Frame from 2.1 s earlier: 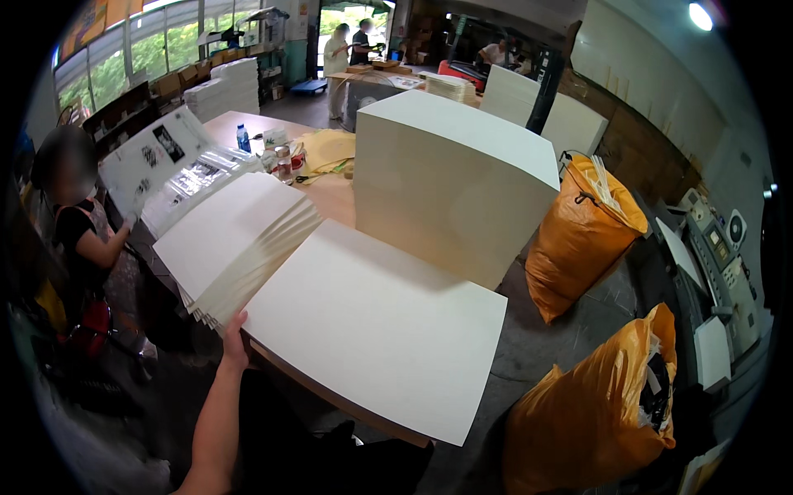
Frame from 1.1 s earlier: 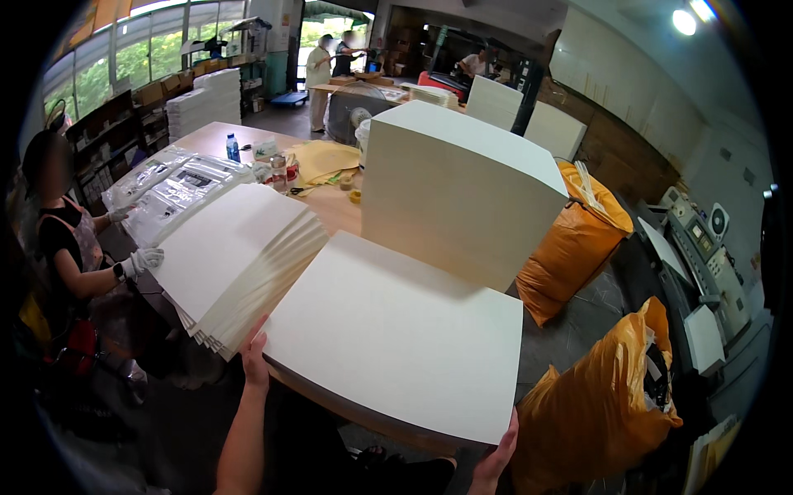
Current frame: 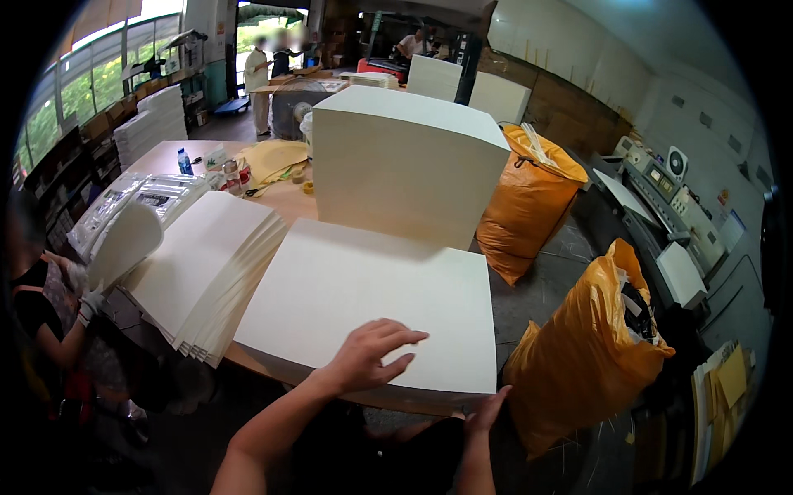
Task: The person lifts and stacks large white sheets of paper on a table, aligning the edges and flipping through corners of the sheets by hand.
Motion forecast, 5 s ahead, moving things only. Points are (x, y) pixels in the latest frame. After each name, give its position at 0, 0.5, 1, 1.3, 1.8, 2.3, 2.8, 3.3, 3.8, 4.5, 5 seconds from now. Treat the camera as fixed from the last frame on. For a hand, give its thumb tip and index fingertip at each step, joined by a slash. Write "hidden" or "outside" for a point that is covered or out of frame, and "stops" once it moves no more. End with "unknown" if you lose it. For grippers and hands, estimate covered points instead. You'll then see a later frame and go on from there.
stack of large white paper sheets: (372, 303) (373, 302) (376, 303) (386, 305) (378, 304) (395, 310) (388, 307) (387, 307) (387, 306) (395, 309) (396, 308)
left hand: (406, 352)/(422, 333) (420, 367)/(427, 360) (436, 366)/(436, 363) (432, 363)/(437, 359) (434, 366)/(440, 353) (428, 384)/(443, 350) (427, 376)/(446, 357) (430, 363)/(446, 345) (431, 370)/(446, 348) (425, 384)/(456, 369) (434, 373)/(453, 349)
right hand: (508, 386)/(485, 370) (492, 388)/(483, 374) (499, 385)/(498, 394) (498, 379)/(507, 392) (500, 349)/(500, 369) (510, 335)/(504, 360) (502, 335)/(497, 357) (491, 338)/(489, 360) (490, 341)/(486, 359) (433, 399)/(439, 377) (481, 384)/(489, 390)

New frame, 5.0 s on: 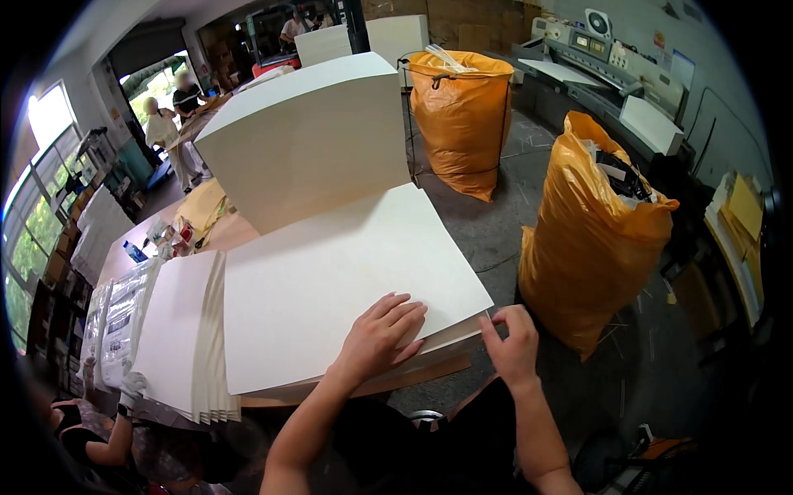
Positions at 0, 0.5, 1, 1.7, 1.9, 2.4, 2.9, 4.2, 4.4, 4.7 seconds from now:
stack of large white paper sheets: (349, 290) (342, 288) (344, 286) (342, 287) (342, 287) (342, 287) (342, 287) (328, 287) (324, 288) (337, 291)
left hand: (419, 338)/(424, 305) (412, 327)/(424, 314) (419, 350)/(422, 313) (417, 345)/(424, 316) (416, 338)/(422, 313) (418, 346)/(426, 317) (413, 335)/(426, 315) (431, 330)/(441, 291) (424, 326)/(450, 309) (422, 330)/(437, 313)
right hand: (475, 328)/(488, 329) (464, 281)/(471, 304) (464, 277)/(466, 300) (465, 276)/(468, 300) (463, 279)/(469, 303) (464, 276)/(471, 301) (465, 273)/(472, 300) (495, 317)/(510, 325) (480, 296)/(495, 313) (468, 287)/(477, 309)

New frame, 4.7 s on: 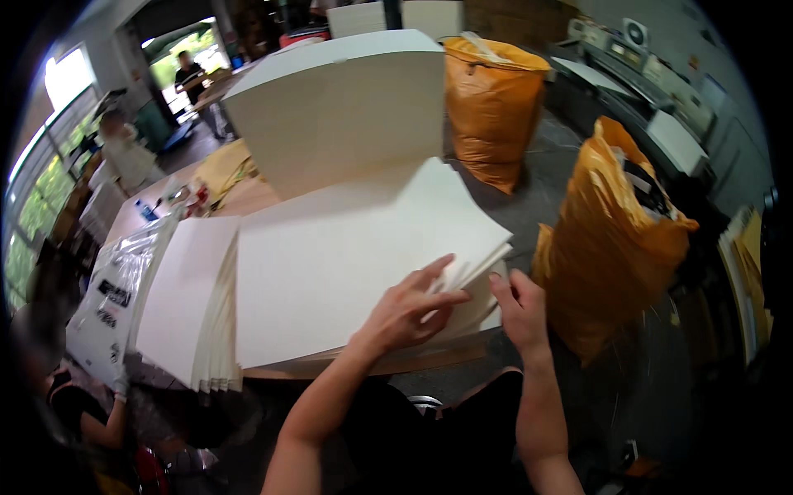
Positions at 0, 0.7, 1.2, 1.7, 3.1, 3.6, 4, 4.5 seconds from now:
stack of large white paper sheets: (365, 265) (379, 258) stops
left hand: (449, 314)/(468, 298) (446, 315)/(468, 293) (453, 331)/(470, 302) (446, 314)/(470, 297) (451, 329)/(477, 308) (455, 319)/(468, 276) (451, 306)/(481, 285) (463, 333)/(471, 299)
right hand: (501, 275)/(507, 298) (513, 275)/(510, 303) (507, 273)/(504, 297) (501, 276)/(503, 300) (461, 342)/(458, 320) (480, 331)/(482, 319) (498, 295)/(510, 309) (505, 278)/(504, 302)

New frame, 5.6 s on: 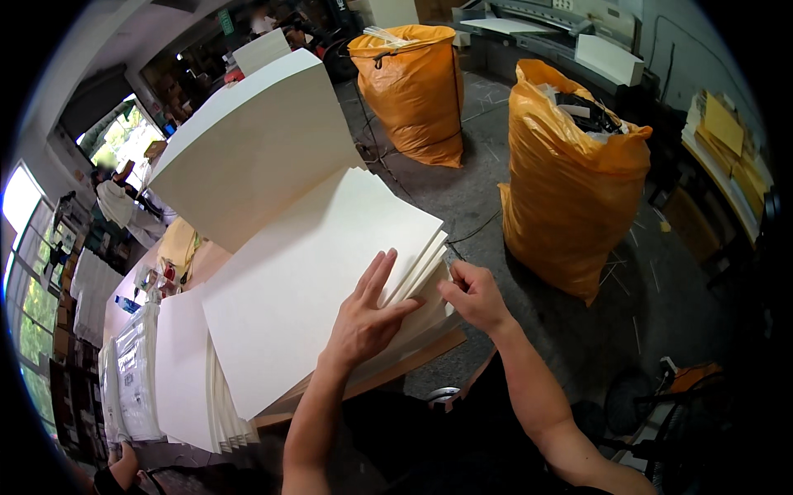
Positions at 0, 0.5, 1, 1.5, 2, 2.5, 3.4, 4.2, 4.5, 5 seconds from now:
left hand: (396, 313)/(421, 299) (414, 328)/(420, 295) (406, 326)/(416, 293) (386, 300)/(395, 264) (391, 298)/(396, 270) (390, 299)/(396, 280) (402, 315)/(402, 268) (410, 322)/(414, 299) (418, 336)/(419, 295) (421, 342)/(410, 272)
right hand: (443, 281)/(457, 294) (442, 266)/(450, 291) (445, 270)/(454, 294) (447, 275)/(457, 295) (442, 279)/(464, 296) (454, 262)/(471, 280) (461, 258)/(458, 277) (439, 271)/(448, 294) stops

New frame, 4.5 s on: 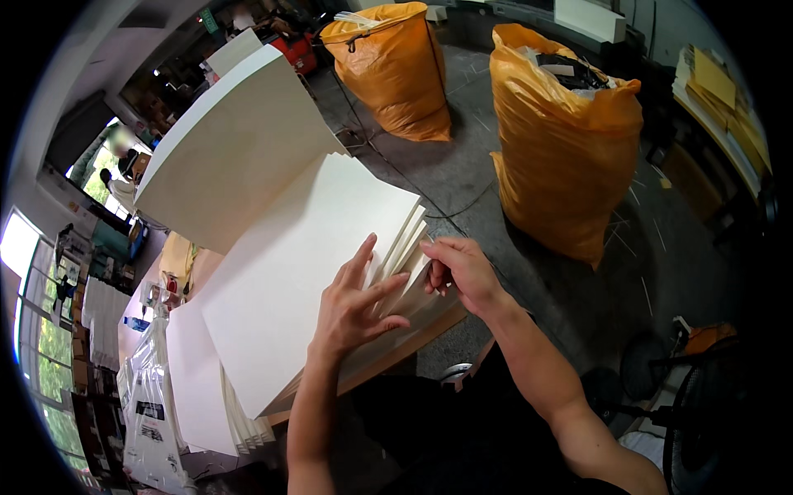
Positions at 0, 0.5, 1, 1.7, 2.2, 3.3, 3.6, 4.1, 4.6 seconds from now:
left hand: (410, 319)/(405, 276) (414, 325)/(392, 254) (406, 323)/(384, 256) (401, 317)/(385, 257) (401, 315)/(382, 255) (379, 302)/(400, 288) (399, 315)/(403, 284) (396, 318)/(405, 280) (384, 301)/(408, 273)
right hand: (425, 242)/(436, 269) (427, 246)/(440, 272) (434, 243)/(441, 273) (433, 239)/(435, 271) (447, 237)/(444, 276) (432, 257)/(447, 275) stops

